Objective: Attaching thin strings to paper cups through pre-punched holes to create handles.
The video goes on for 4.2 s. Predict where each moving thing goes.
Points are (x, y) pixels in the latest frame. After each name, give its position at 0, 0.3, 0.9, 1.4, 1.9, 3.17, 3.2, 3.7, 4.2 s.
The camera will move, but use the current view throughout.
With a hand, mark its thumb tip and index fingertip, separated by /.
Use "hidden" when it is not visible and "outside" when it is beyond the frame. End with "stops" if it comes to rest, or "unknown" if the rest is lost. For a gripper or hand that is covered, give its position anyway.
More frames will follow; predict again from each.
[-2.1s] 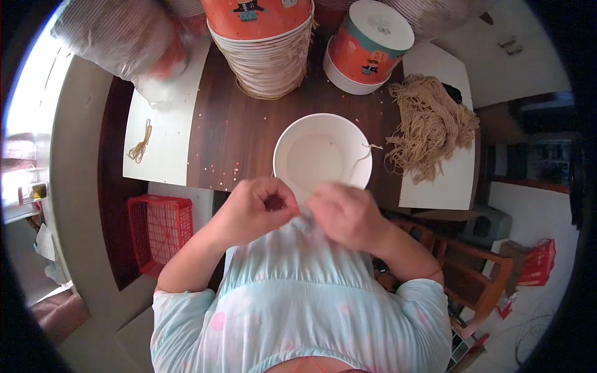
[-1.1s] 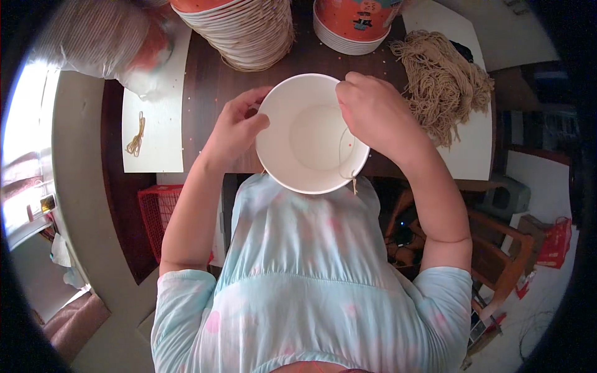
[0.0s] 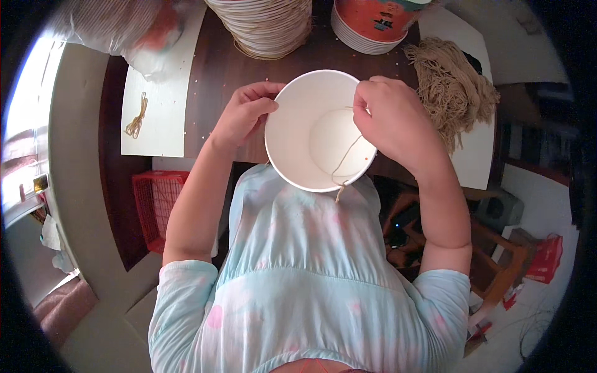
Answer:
orange and teal paper cup: (321, 131) (316, 138) (339, 126) (350, 131) (351, 131) (348, 117) (347, 119) (346, 125) (346, 125)
thin tan string: (345, 159) (339, 163) (360, 136) (328, 111) (310, 109) (301, 138) (300, 137) (307, 146) (337, 135)
left hand: (276, 103)/(289, 90) (285, 101)/(290, 95) (295, 109)/(288, 96) (286, 119)/(292, 111) (287, 112)/(293, 105) (303, 148)/(307, 148) (299, 147)/(302, 147) (298, 151)/(298, 148) (291, 155)/(290, 152)
right hand: (363, 105)/(368, 106) (360, 110)/(365, 110) (365, 93)/(368, 95) (319, 111)/(320, 113) (311, 111)/(314, 113) (319, 137)/(323, 126) (322, 120)/(326, 109) (315, 150)/(312, 138) (321, 165)/(314, 153)

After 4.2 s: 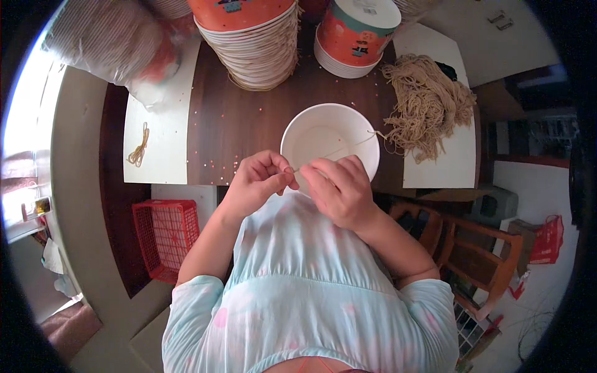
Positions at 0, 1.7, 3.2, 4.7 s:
orange and teal paper cup: (330, 147) (330, 147) (272, 122) (288, 115)
thin tan string: (326, 155) (311, 153) (280, 167) (286, 163)
left hand: (288, 175)/(287, 173) (285, 187)/(283, 182) (280, 173)/(283, 172) (280, 174)/(277, 170)
right hand: (314, 182)/(308, 171) (302, 183)/(292, 174) (295, 176)/(289, 171) (311, 156)/(312, 153)

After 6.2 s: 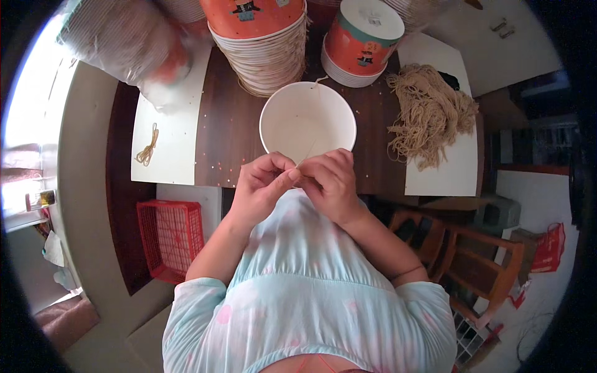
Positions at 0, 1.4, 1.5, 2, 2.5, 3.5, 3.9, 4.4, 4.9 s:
orange and teal paper cup: (308, 126) (216, 63) outside outside outside stops
orange and teal paper cup: (363, 37) (363, 37) (363, 37) (363, 37) (363, 37) (363, 37) (365, 30) outside (270, 119)
thin tan string: (307, 152) (342, 173) hidden hidden hidden hidden hidden hidden hidden
thin tan string: hidden (235, 218) (235, 218) (235, 218) (270, 176) (369, 152) (363, 150) (363, 150) (375, 151)
left hand: (292, 172)/(293, 172) (127, 147)/(142, 55) (111, 72)/(87, 8) (250, 9)/outside (268, 201)/(262, 194) (350, 143)/(351, 140) (341, 133)/(323, 106) (336, 85)/(329, 70) (274, 167)/(270, 159)
right hand: (302, 178)/(304, 172) (339, 138)/outside (318, 17)/outside (285, 16)/outside (289, 182)/(290, 176) (388, 64)/(395, 48) (386, 22)/(390, 16) (497, 41)/(496, 34) (339, 154)/(340, 146)

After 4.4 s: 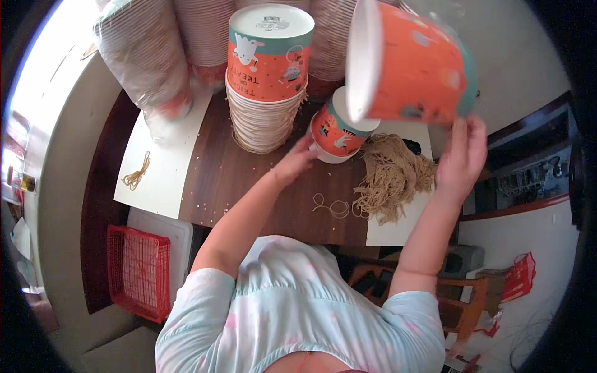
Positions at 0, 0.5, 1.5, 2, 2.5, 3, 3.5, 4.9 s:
orange and teal paper cup: (410, 65) (263, 171) (269, 177) (269, 177) (269, 177) (269, 177) (269, 177) (329, 215)
thin tan string: (332, 206) (343, 208) (309, 216) (339, 224) (336, 209) (332, 226) (340, 240) (360, 202)
left hand: (317, 149)/(313, 135) (259, 212)/(259, 204) (306, 226)/(307, 228) (314, 235)/(316, 236) (310, 242)/(312, 240) (302, 254)/(307, 255) (299, 271)/(298, 269) (288, 197)/(291, 192)
right hand: (450, 121)/(450, 115) (312, 208)/(313, 202) (315, 223)/(318, 219) (366, 209)/(367, 199) (315, 245)/(312, 229) (313, 254)/(313, 252) (308, 272)/(309, 271) (309, 201)/(311, 200)

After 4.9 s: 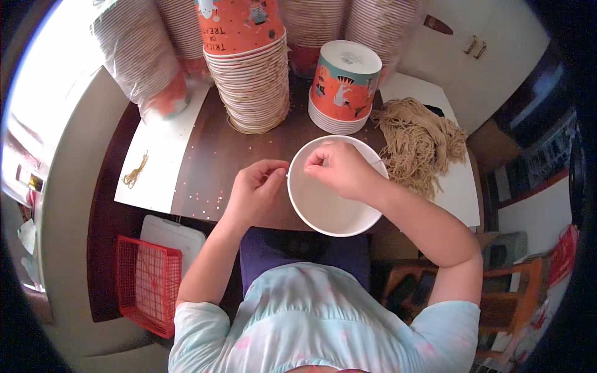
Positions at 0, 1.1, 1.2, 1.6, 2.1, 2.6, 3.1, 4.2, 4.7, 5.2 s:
orange and teal paper cup: (337, 186) (335, 185) (334, 184) (341, 184) (332, 152) (328, 160) (324, 166) (268, 157) (261, 159) (275, 156)
thin tan string: (375, 163) (366, 159) (366, 159) (364, 155) (292, 184) (316, 203) (306, 204) (282, 216) (287, 205) (289, 205)
left hand: (282, 170)/(287, 167) (283, 173)/(289, 165) (284, 172)/(289, 165) (289, 185)/(286, 182) (280, 189)/(288, 191) (307, 206)/(311, 194) (299, 209)/(303, 200) (279, 206)/(267, 205) (282, 211)/(279, 208) (282, 210)/(282, 203)
right hand: (308, 172)/(312, 171) (300, 167)/(305, 171) (297, 167)/(302, 171) (299, 182)/(305, 179) (323, 192)/(332, 182) (308, 239)/(305, 232) (315, 201)/(315, 197) (293, 201)/(284, 200) stops

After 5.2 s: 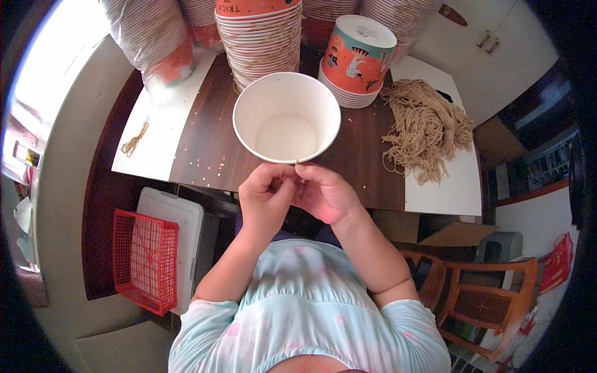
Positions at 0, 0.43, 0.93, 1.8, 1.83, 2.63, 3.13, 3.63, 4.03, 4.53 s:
orange and teal paper cup: (286, 118) (283, 119) (282, 118) (307, 112) (304, 109) (268, 138) (278, 140) (336, 143) (332, 139) (332, 139)
thin tan string: (298, 172) (298, 162) (298, 163) (292, 153) (290, 151) (282, 235) (315, 197) (332, 159) (304, 161) (370, 140)
left hand: (290, 176)/(290, 169) (298, 177)/(298, 165) (287, 172)/(286, 166) (286, 157)/(285, 155) (286, 157)/(286, 155) (305, 192)/(307, 196) (296, 225)/(302, 225) (269, 161)/(270, 173) (299, 157)/(304, 170) (302, 164)/(306, 175)
right hand: (302, 165)/(289, 162) (308, 158)/(294, 157) (310, 158)/(311, 158) (315, 168)/(311, 159) (318, 170)/(322, 156) (306, 193)/(305, 175) (329, 171)/(327, 164) (386, 144)/(382, 103) (315, 161)/(313, 149) (299, 179)/(287, 146)

